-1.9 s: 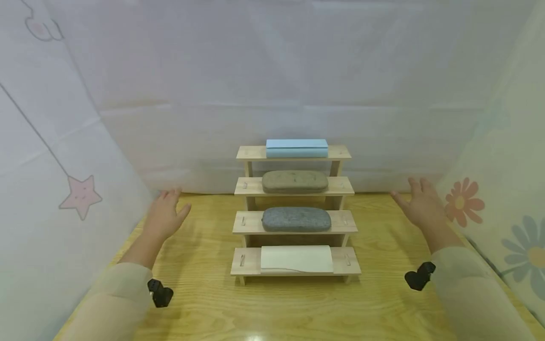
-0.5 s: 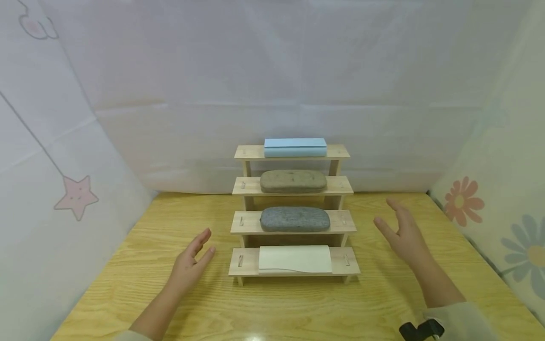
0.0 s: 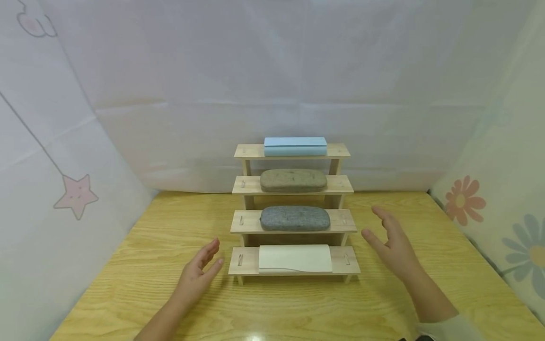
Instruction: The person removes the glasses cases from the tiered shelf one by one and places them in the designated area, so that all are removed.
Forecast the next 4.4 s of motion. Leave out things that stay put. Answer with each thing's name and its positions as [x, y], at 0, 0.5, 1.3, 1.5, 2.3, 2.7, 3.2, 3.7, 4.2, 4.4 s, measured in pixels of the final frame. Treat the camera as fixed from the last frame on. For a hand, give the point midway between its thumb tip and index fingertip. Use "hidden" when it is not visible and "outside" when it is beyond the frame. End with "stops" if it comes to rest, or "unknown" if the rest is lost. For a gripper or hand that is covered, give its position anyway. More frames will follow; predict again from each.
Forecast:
left hand: [213, 249] [222, 257] [229, 266] stops
right hand: [361, 219] [349, 232] [325, 251] [320, 254] [306, 259] [298, 259] stops

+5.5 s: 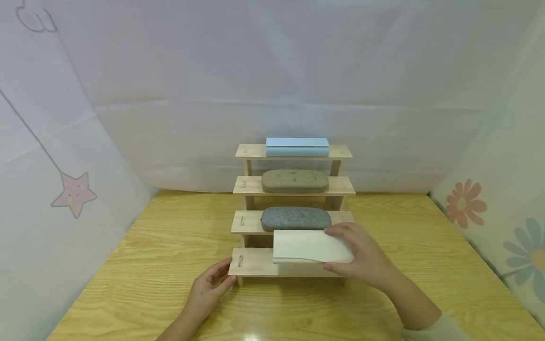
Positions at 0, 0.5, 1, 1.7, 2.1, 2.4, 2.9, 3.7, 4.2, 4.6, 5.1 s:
cream rectangular glasses case: [313, 246] [328, 236] [349, 223] [380, 216] [394, 215] [402, 214] [411, 219] [410, 231] [405, 239] [403, 243] [402, 243]
right hand: [317, 250] [332, 241] [352, 229] [381, 219] [396, 219] [404, 219] [414, 223] [412, 238] [406, 243] [403, 247] [400, 248]

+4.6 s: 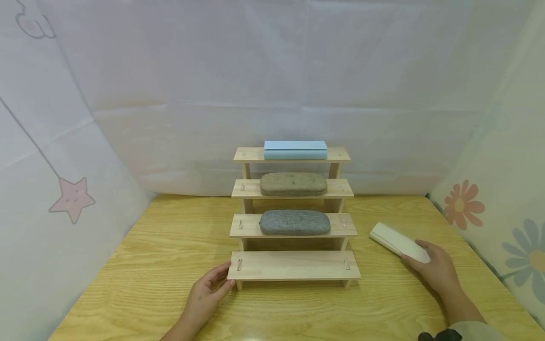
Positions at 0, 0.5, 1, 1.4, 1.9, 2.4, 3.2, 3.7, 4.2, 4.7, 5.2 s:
cream rectangular glasses case: [402, 244] [401, 245] [401, 246] [401, 246] [401, 246] [401, 238] stops
right hand: [402, 249] [400, 250] [400, 251] [408, 256] [412, 256] [411, 246] [410, 241] [410, 234] [404, 229] [392, 224] [371, 222]

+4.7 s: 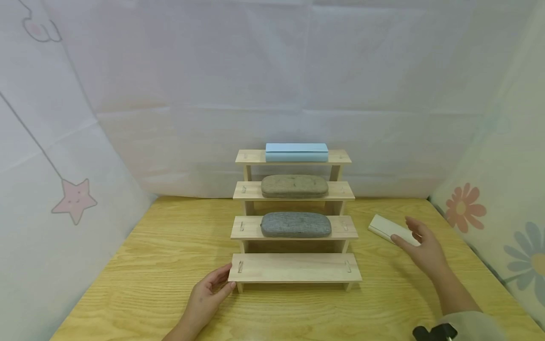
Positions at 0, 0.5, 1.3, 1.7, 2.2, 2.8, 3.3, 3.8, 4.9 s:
gray oval glasses case: [296, 224] [296, 224] [296, 224] [296, 224] [296, 224] [297, 225] [297, 225] [300, 225] [325, 219]
right hand: [393, 226] [372, 224] [336, 227] [320, 226] [311, 225] [303, 224] [301, 227] [304, 226] [332, 220]

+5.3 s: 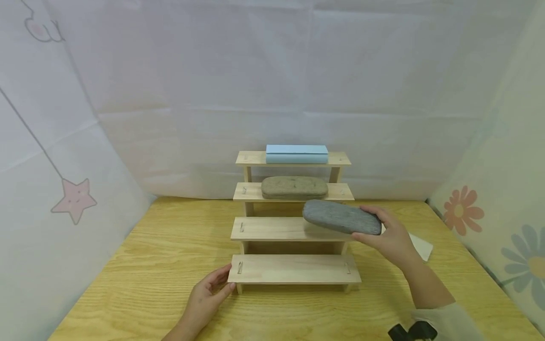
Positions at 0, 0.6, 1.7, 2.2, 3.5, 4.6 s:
gray oval glasses case: [342, 218] [372, 214] [413, 222] [412, 233] [402, 252] [400, 253]
right hand: [349, 220] [379, 216] [420, 224] [420, 236] [407, 256] [405, 259]

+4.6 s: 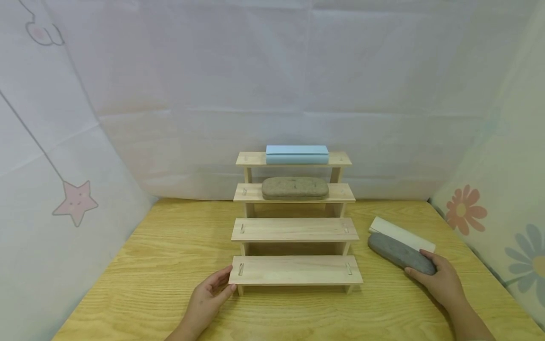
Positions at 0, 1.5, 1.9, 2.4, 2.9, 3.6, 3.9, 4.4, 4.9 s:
cream rectangular glasses case: [403, 236] [403, 235] [401, 230] [399, 225] stops
gray oval glasses case: [402, 253] [403, 251] [402, 246] [401, 241] [400, 236] stops
right hand: [407, 259] [414, 259] [415, 252] [416, 245] [417, 241] [413, 234] [404, 227] [391, 215] [377, 206]

